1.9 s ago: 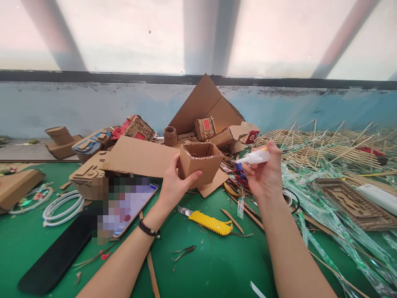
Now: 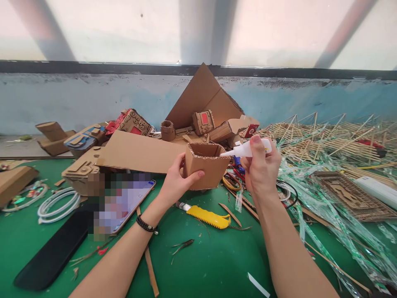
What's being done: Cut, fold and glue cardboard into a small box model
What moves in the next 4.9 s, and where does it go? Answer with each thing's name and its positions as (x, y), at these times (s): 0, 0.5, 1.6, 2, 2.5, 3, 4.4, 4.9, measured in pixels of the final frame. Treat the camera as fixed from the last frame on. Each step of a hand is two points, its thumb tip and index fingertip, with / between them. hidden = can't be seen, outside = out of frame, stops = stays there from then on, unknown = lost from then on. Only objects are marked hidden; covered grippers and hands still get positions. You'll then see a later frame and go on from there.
small folded cardboard box: (207, 165) (205, 164) (183, 148) (183, 154) (193, 155) (192, 157) (200, 158) (198, 157)
small white glue bottle: (250, 149) (250, 149) (225, 161) (212, 189) stops
left hand: (205, 170)/(194, 155) (203, 170)/(192, 153) (187, 155)/(169, 144) (184, 153)/(172, 150) (196, 160)/(180, 154) (193, 158)/(180, 151) (198, 166)/(186, 147) (195, 162)/(185, 150)
right hand: (255, 134)/(257, 153) (255, 133)/(260, 154) (217, 152)/(221, 154) (199, 165)/(202, 173) (190, 171)/(191, 146) (223, 151)/(225, 132) (242, 141)/(218, 141) (241, 141)/(215, 144)

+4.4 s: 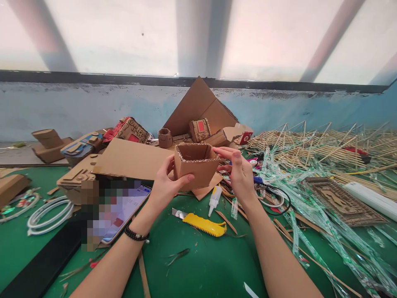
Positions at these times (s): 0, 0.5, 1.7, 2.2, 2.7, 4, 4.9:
small folded cardboard box: (196, 166) (194, 165) (171, 149) (180, 157) (183, 159) stops
small flat cardboard panel: (207, 185) (207, 185) (226, 152) (234, 148) (238, 161) hidden (207, 150)
left hand: (194, 174)/(183, 155) (191, 170)/(181, 157) (177, 164)/(155, 144) (180, 169)/(167, 148) (183, 171)/(171, 150) (184, 173)/(177, 152) (187, 173)/(175, 151)
right hand: (235, 150)/(213, 150) (234, 150)/(210, 152) (249, 144)/(230, 141) (239, 149)/(246, 142) (235, 159)/(234, 144) unknown

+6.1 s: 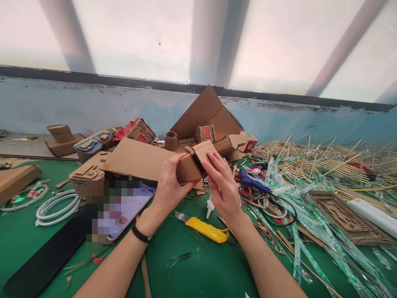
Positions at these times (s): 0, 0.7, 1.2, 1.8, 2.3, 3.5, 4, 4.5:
small folded cardboard box: (194, 166) (196, 165) (194, 166) (193, 167) (193, 168) (201, 163) (202, 178) (203, 182)
small flat cardboard panel: (208, 157) (234, 155) (216, 160) (209, 163) (208, 163) (228, 162) (228, 181) (228, 187)
left hand: (194, 178)/(186, 155) (195, 178)/(187, 156) (194, 177)/(186, 155) (194, 178)/(186, 156) (193, 179)/(187, 156) (200, 180)/(181, 144) (192, 168)/(186, 153) (192, 166)/(188, 159)
right hand: (211, 178)/(203, 162) (244, 158)/(245, 157) (228, 159)/(231, 160) (222, 161)/(225, 162) (220, 161)/(224, 162) (229, 161)/(220, 155) (230, 163)/(225, 161) (235, 162)/(222, 148)

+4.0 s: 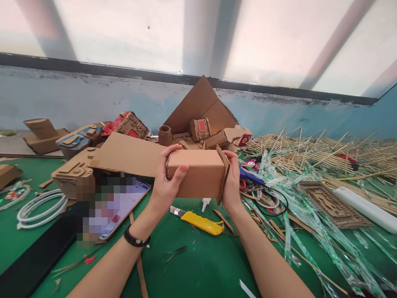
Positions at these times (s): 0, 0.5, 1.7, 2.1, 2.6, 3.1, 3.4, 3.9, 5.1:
small folded cardboard box: (196, 173) (198, 177) (200, 179) (200, 179) (198, 181) (197, 182) (197, 182) (203, 180) (201, 195)
small flat cardboard panel: (223, 175) (223, 181) (224, 180) (225, 180) (223, 183) (223, 184) (223, 184) (227, 182) (231, 193)
left hand: (186, 162)/(179, 148) (186, 161)/(182, 154) (180, 156)/(186, 155) (176, 155)/(185, 155) (177, 157)/(184, 153) (177, 157)/(184, 152) (176, 157)/(184, 152) (177, 156)/(183, 149) (175, 154)/(201, 174)
right hand: (225, 156)/(220, 155) (230, 156)/(216, 141) (222, 156)/(221, 141) (232, 151)/(211, 146) (232, 155)/(213, 143) (228, 156)/(214, 146) (225, 157)/(214, 147) (221, 153)/(211, 151) (230, 154)/(208, 177)

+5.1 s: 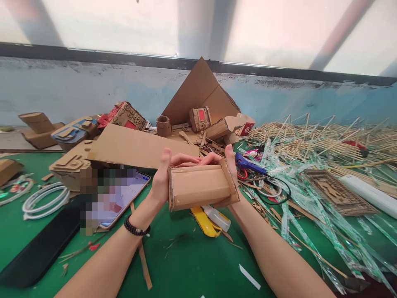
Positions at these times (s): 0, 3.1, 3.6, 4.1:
small folded cardboard box: (198, 185) (212, 173) (199, 165) (201, 173)
small flat cardboard panel: (230, 182) (239, 178) (227, 167) (234, 179)
left hand: (170, 143)/(199, 164) (179, 159)/(195, 145) (177, 145)/(189, 152) (177, 154)/(192, 157)

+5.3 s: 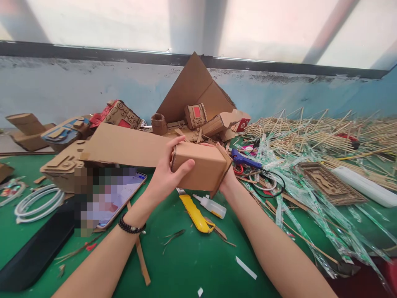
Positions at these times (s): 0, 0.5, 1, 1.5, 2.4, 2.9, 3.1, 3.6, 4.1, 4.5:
small folded cardboard box: (199, 167) (192, 167) (188, 171) (190, 170) (191, 162) (188, 175) (190, 177) (193, 177) (207, 165) (195, 163)
small flat cardboard panel: (223, 168) (219, 167) (216, 171) (217, 170) (216, 165) (216, 180) (219, 184) (220, 183) (236, 166) (219, 163)
left hand: (196, 159)/(186, 139) (167, 141)/(186, 153) (162, 142)/(178, 144) (164, 143)/(177, 146) (178, 149)/(179, 142) (174, 147)/(185, 155) (176, 147)/(186, 158) (181, 148)/(188, 160) (197, 165)/(190, 137) (184, 148)/(175, 139)
right hand: (220, 139)/(203, 146) (226, 140)/(212, 126) (221, 143)/(208, 128) (214, 142)/(204, 133) (225, 140)/(207, 137) (230, 145)/(200, 163) (235, 147)/(201, 149) (229, 147)/(201, 139) (233, 135)/(214, 139) (224, 136)/(211, 133)

